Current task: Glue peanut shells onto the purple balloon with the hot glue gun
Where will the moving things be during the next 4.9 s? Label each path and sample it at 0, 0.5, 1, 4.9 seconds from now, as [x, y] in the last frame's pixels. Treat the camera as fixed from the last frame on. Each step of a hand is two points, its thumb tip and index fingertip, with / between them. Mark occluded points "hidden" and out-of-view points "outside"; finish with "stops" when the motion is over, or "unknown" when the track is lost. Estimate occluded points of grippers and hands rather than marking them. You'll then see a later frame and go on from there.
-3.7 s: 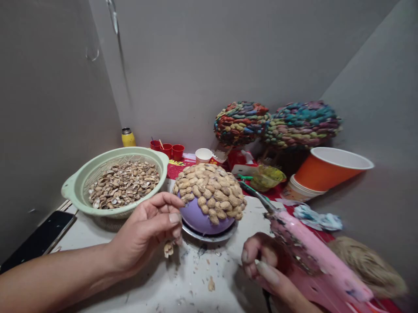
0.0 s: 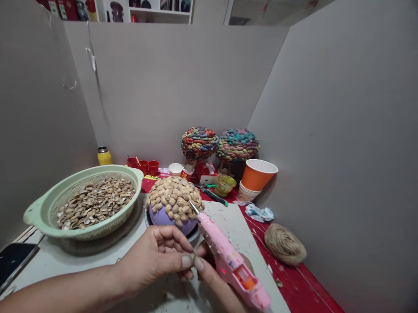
peanut shell: [193, 262] [193, 260] [191, 261] [178, 232]
left hand: [196, 261]/[188, 253] [191, 259]/[187, 254] [189, 260]/[187, 254] [177, 236]/[172, 224]
right hand: [194, 257]/[194, 261] [200, 255]/[198, 267] [198, 252]/[200, 266] unknown

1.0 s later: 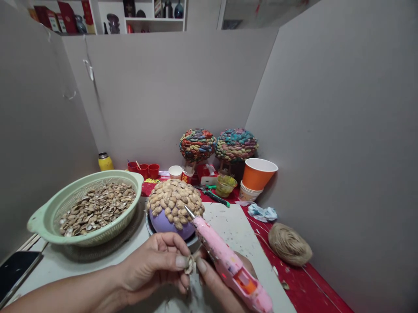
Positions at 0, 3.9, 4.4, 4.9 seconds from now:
pink hot glue gun: [225, 261] hidden hidden [214, 278]
peanut shell: [191, 264] [177, 236] stops
left hand: [188, 263]/[187, 257] [176, 239]/[172, 227] stops

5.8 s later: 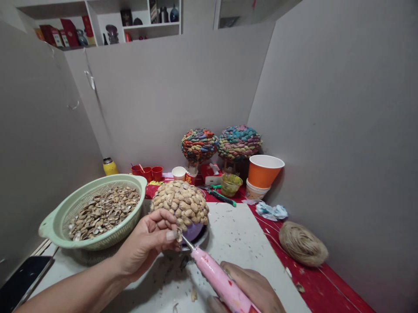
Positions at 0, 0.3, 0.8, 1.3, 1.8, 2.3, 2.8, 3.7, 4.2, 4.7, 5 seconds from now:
pink hot glue gun: [219, 280] [219, 279] [218, 281] [220, 280] [220, 280] [218, 281] [218, 282] [217, 284] [219, 284] [253, 242] [246, 244]
peanut shell: [179, 235] [178, 234] [177, 232] [180, 236] [181, 238] [181, 238] [181, 236] [179, 232] [176, 228] [146, 222] [157, 221]
left hand: [177, 235]/[173, 225] [177, 235]/[173, 224] [176, 232]/[172, 223] [179, 236]/[175, 225] [182, 240]/[177, 230] [182, 239]/[176, 229] [180, 236]/[176, 226] [177, 231]/[173, 221] [173, 227]/[170, 217] [147, 223]/[141, 214] [155, 226]/[155, 225]
right hand: [213, 289]/[225, 301] [213, 289]/[227, 303] [212, 286]/[226, 307] [217, 290]/[223, 298] [214, 286]/[223, 300] [214, 290]/[228, 304] [214, 291]/[226, 308] [213, 290]/[227, 311] [215, 290]/[227, 309] [248, 242]/[259, 253] [250, 251]/[253, 249]

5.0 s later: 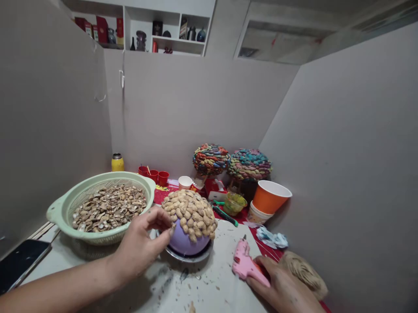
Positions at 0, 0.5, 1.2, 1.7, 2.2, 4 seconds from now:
left hand: [170, 230]/[171, 229] [175, 226]/[178, 229] [177, 226]/[180, 228] [177, 227]/[182, 225] [175, 232]/[183, 225] [162, 303]/[179, 289]
right hand: [251, 273]/[254, 272] [226, 222]/[224, 217] [195, 206]/[192, 196] [195, 208]/[191, 198] [195, 208]/[192, 197] [259, 250]/[251, 231]

